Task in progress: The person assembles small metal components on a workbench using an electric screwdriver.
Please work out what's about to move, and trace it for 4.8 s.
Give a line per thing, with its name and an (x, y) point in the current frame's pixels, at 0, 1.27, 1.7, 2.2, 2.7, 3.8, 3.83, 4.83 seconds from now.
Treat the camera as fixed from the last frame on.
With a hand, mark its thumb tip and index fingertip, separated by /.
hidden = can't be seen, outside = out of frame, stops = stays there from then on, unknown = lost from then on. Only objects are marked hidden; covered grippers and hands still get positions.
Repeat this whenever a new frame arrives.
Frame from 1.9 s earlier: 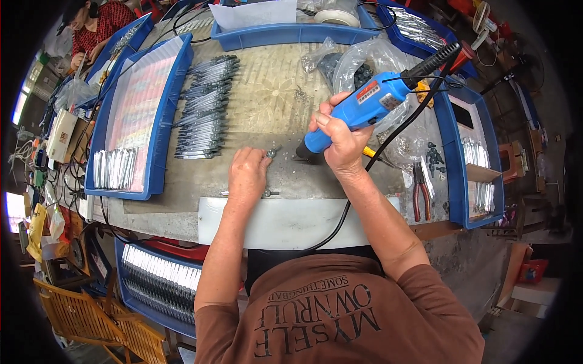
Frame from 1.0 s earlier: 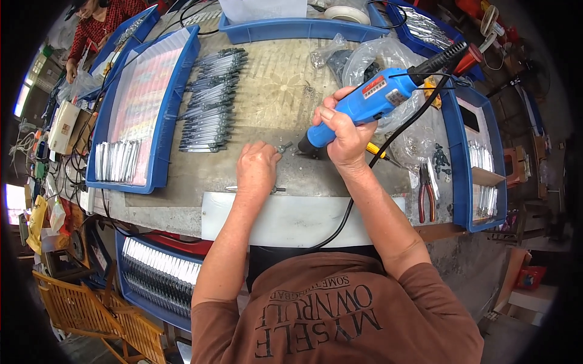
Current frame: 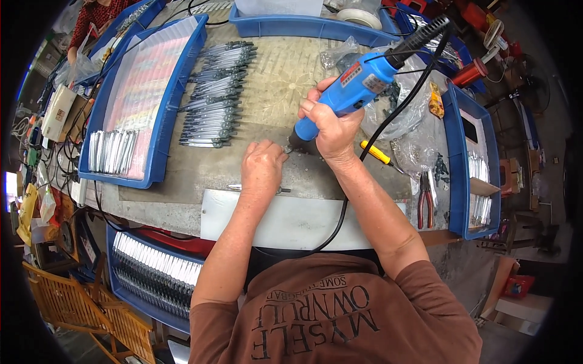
blue electric screwdriver: (352, 90) (388, 132) (413, 136) stops
silver drawing compass with dark head: (275, 156) (275, 158) (260, 178) (255, 179) stops
silver drawing compass with dark head: hidden hidden hidden (207, 143) (207, 141) (258, 158) (258, 158) (277, 154)
left hand: (284, 157)/(280, 155) (280, 159)/(280, 152) (266, 179)/(268, 173) (217, 149)/(214, 139) (214, 142)/(213, 130) (262, 163)/(262, 153) (263, 163)/(262, 153) (283, 155)/(281, 147)
right hand: (311, 103)/(319, 84) (333, 136)/(350, 113) (397, 127)/(403, 113) unknown

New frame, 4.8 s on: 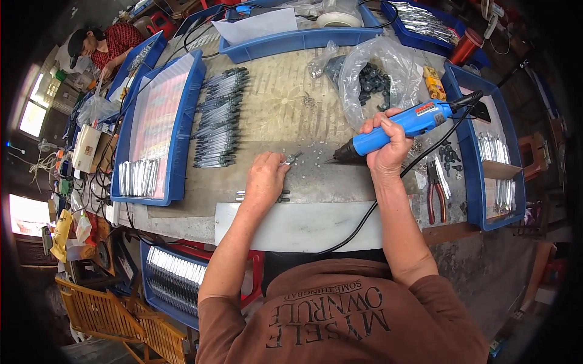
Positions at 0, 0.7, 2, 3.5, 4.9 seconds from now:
blue electric screwdriver: (401, 128) (400, 129) (341, 104) (323, 101) (345, 104)
right hand: (385, 120)/(389, 110) (383, 120)/(388, 111) (306, 117)/(314, 99) (283, 129)/(290, 106) (305, 122)/(315, 101)

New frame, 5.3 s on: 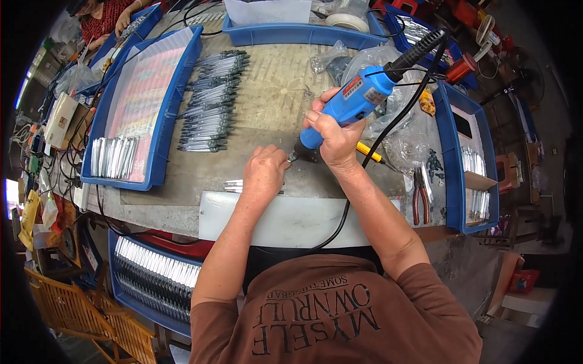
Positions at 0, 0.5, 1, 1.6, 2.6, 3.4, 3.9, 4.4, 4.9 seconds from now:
blue electric screwdriver: (355, 101) (325, 84) (307, 82) (392, 129) (402, 133) stops
silver drawing compass with dark head: (281, 164) (280, 164) (280, 162) (267, 161) (261, 175) stops
silver drawing compass with dark head: hidden hidden hidden hidden (204, 148) (202, 148) (212, 146) (253, 153) (254, 152)
left hand: (287, 164)/(283, 160) (287, 164)/(284, 162) (288, 163)/(287, 161) (273, 161)/(271, 154) (213, 156)/(210, 150) (209, 151)/(207, 143) (221, 153)/(219, 143) (258, 155)/(257, 147) (257, 154)/(256, 148)
right hand: (314, 113)/(323, 98) (289, 109)/(299, 95) (277, 109)/(288, 98) (363, 123)/(375, 109) (390, 124)/(394, 114) stops

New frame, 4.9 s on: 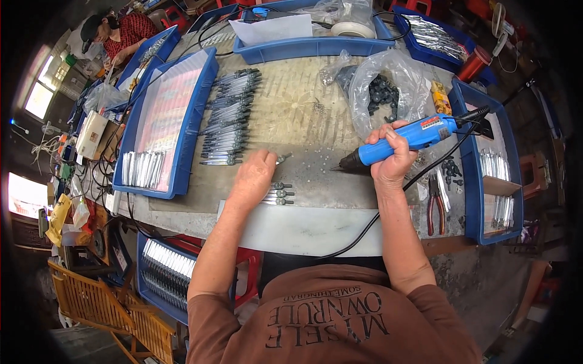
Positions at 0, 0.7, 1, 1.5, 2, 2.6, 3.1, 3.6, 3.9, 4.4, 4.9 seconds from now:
blue electric screwdriver: (407, 138) (407, 139) (408, 138) (408, 138) (407, 138) (407, 139) (394, 128) (344, 99) (338, 96) (336, 95) (325, 89)
silver drawing compass with dark head: (269, 165) (273, 166) (281, 170) (271, 167) (270, 161) (278, 158) (279, 158) stops
left hand: (272, 167)/(271, 161) (278, 167)/(277, 159) (281, 173)/(283, 168) (276, 168)/(274, 162) (278, 161)/(275, 156) (285, 158)/(281, 155) (288, 157)/(282, 154) (292, 157)/(287, 156) stops

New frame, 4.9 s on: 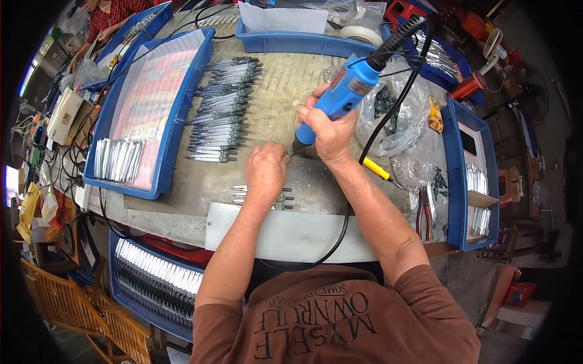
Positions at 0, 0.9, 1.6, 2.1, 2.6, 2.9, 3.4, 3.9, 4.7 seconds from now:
blue electric screwdriver: (343, 94) (298, 83) (401, 135) (403, 141) (402, 142) (401, 141) (402, 144) (400, 142) (378, 125)
silver drawing compass with dark head: (278, 159) (278, 159) (283, 166) (283, 172) (284, 170) (284, 169) (286, 170) stops
left hand: (287, 158)/(282, 156) (285, 157)/(284, 156) (290, 167)/(287, 162) (290, 173)/(287, 169) unknown
right hand: (305, 109)/(314, 93) (274, 110)/(283, 97) (371, 132)/(380, 117) (378, 136)/(387, 125) (377, 137)/(386, 127) (377, 136)/(385, 125) (382, 139)/(390, 127) (380, 137)/(387, 123) (343, 128)/(352, 111)

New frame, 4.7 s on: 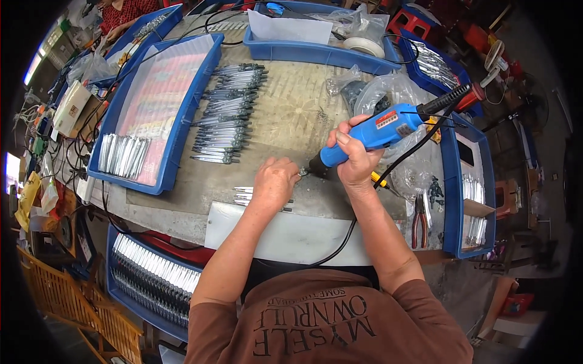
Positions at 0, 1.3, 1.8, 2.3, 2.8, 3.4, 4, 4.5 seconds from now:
blue electric screwdriver: (376, 133) (322, 104) (347, 133) (406, 156) stops
silver drawing compass with dark head: (291, 176) (288, 172) (287, 174) (281, 176) (279, 203) (274, 201) stops
silver drawing compass with dark head: hidden hidden hidden (215, 159) (215, 159) (215, 159) (218, 166) (236, 172)
left hand: (297, 178)/(294, 174) (299, 176)/(296, 175) (297, 176)/(296, 173) (279, 175)/(278, 168) (267, 205)/(268, 198) (255, 194)/(255, 192) (226, 171)/(224, 164) (240, 173)/(237, 168)
right hand: (343, 135)/(352, 119) (294, 127)/(302, 115) (306, 145)/(319, 126) (385, 150)/(394, 137) unknown

